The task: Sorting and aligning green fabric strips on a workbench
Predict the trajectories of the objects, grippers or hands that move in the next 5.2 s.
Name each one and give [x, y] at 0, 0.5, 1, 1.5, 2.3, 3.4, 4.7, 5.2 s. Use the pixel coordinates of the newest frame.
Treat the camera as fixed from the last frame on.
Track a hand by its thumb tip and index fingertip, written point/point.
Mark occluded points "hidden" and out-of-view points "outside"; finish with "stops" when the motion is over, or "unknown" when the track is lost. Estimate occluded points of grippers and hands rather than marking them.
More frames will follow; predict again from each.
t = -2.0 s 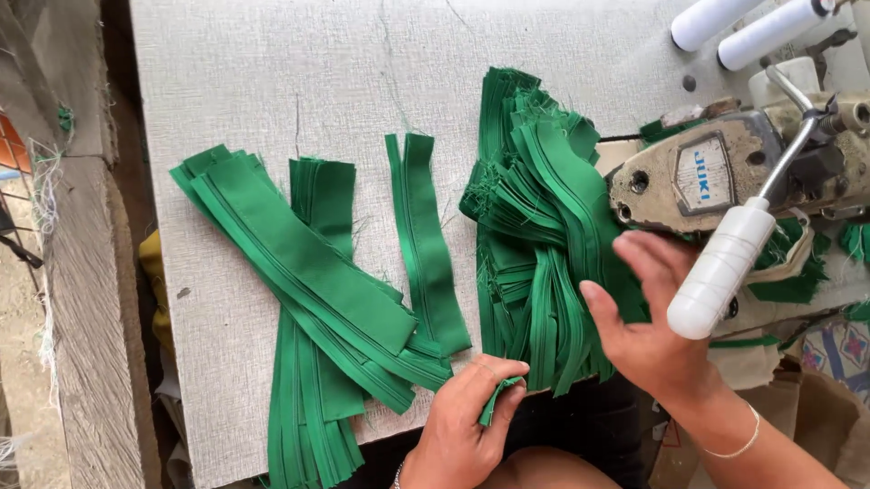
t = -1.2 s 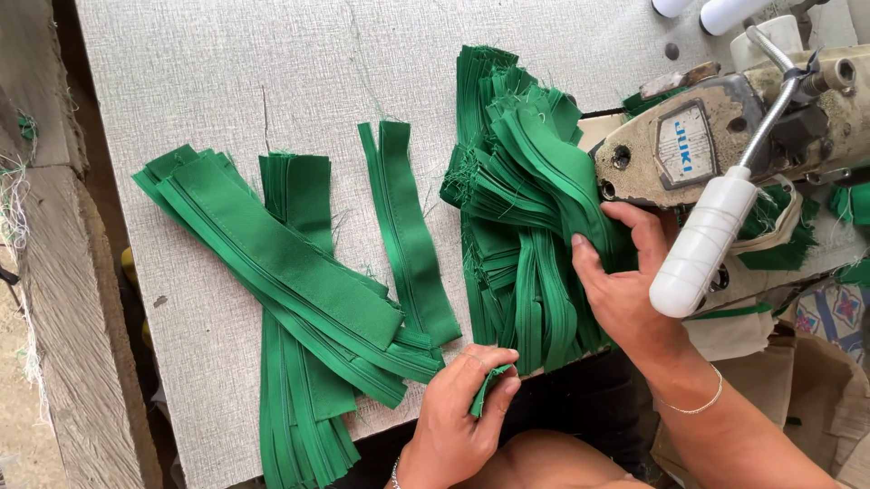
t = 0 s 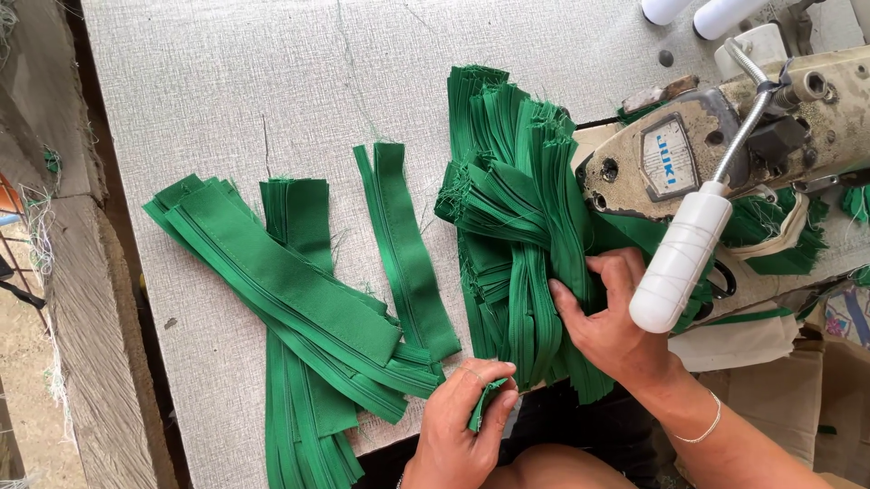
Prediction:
green fabric zipper strip: [487, 402] [484, 401] [503, 379] hidden hidden hidden outside outside
green fabric zipper strip: [406, 254] [406, 254] [406, 254] [406, 254] [410, 232] [450, 292] [479, 452] outside
thick bundle of green strips: [568, 231] [563, 231] [568, 232] [567, 236] [583, 257] [582, 247] [585, 292] [585, 292]
left hand: [509, 391]/[513, 372] [508, 390]/[513, 372] [480, 370]/[514, 341] [484, 324]/[504, 287] [498, 272]/[522, 243] [517, 299]/[549, 289] outside outside
right hand: [557, 279]/[592, 271] [555, 281]/[589, 270] [563, 278]/[594, 267] [559, 281]/[590, 269] [545, 297]/[591, 262] [557, 314]/[585, 274] [483, 451]/[462, 455] [516, 459]/[506, 468]

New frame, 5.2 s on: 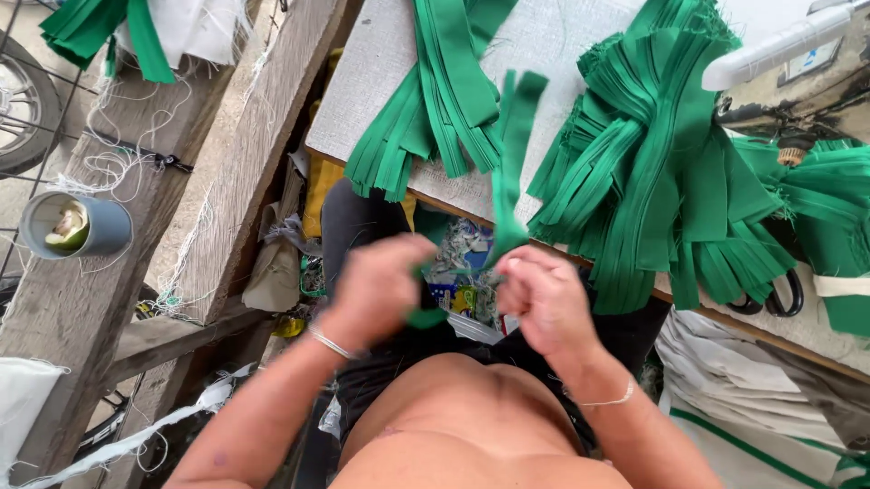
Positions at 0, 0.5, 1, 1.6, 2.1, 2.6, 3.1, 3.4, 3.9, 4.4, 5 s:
green fabric zipper strip: [426, 307] [442, 305] [452, 287] [490, 184] [524, 162] [522, 171] [531, 313] [515, 312] [143, 79] hidden hidden
green fabric zipper strip: [513, 170] [543, 141] [543, 141] [543, 141] [543, 211] [544, 271] [544, 322] [523, 317] [149, 81] hidden hidden
thick bundle of green strips: [659, 170] [659, 170] [659, 170] [659, 170] [659, 170] [659, 170] [659, 170] [659, 170] [659, 170] [659, 170] [682, 183]
left hand: [398, 268]/[426, 252] [444, 251]/[458, 258] [435, 209]/[452, 205] [499, 69]/[489, 49] [529, 82]/[516, 14] [488, 144]/[489, 81] [518, 291]/[565, 276] [395, 307]/[471, 270] [130, 150]/[142, 140] [284, 143]/[244, 82] [605, 286]/[614, 264]
right hand: [512, 264]/[502, 264] [499, 290]/[491, 266] [479, 339]/[477, 352] [506, 294]/[494, 308] [532, 278]/[511, 269] [518, 244]/[502, 245] [560, 346]/[537, 354] [594, 327]/[552, 321] [498, 324]/[490, 319] [612, 217]/[697, 179] [683, 230]/[701, 187]

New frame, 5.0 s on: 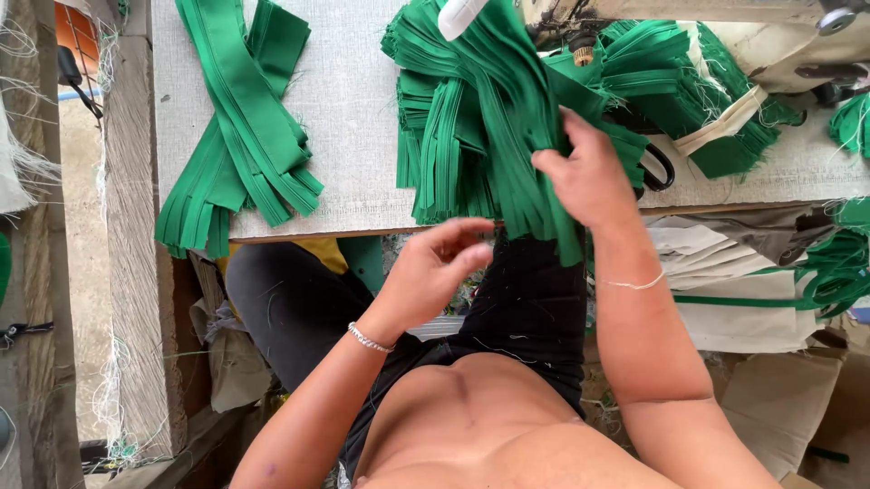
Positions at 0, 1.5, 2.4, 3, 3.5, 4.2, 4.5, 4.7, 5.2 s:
thick bundle of green strips: [517, 122] [514, 89] [514, 106] [448, 242] [413, 266] [395, 269] [380, 254] [379, 260] [354, 284]
bundle of green strips: hidden [400, 267] [457, 239] [422, 266] hidden hidden hidden hidden hidden
green fabric zipper strip: hidden hidden hidden [487, 71] [487, 71] [459, 105] [410, 241] [408, 254] [356, 264]
left hand: [489, 249]/[493, 223] [407, 281]/[420, 231] [472, 236]/[476, 193] [375, 236]/[450, 193] [436, 279]/[425, 224] [416, 263]/[413, 217] [398, 251]/[449, 226] [419, 271]/[432, 250] [389, 304]/[400, 287]
right hand: [539, 164]/[535, 118] [533, 153]/[580, 74] [537, 155]/[533, 116] [495, 297]/[484, 270] [468, 347]/[478, 286] [515, 165]/[497, 149] [448, 305]/[433, 278] [440, 343]/[428, 304] [410, 132]/[466, 49]

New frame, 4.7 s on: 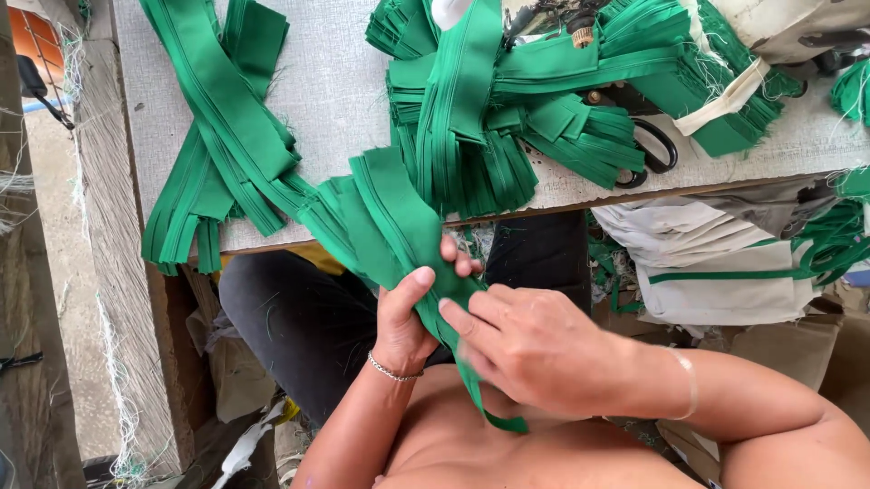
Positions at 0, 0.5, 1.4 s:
thick bundle of green strips: [387, 265] [366, 293] [438, 242]
green fabric zipper strip: [419, 258] [367, 273] hidden
small stack of green strips: [455, 102] [455, 102] [445, 171]
left hand: [431, 274]/[442, 250] [403, 312]/[412, 292] [438, 199]/[445, 191]
right hand: [458, 347]/[442, 307] [407, 125]/[462, 32] [514, 252]/[480, 173]

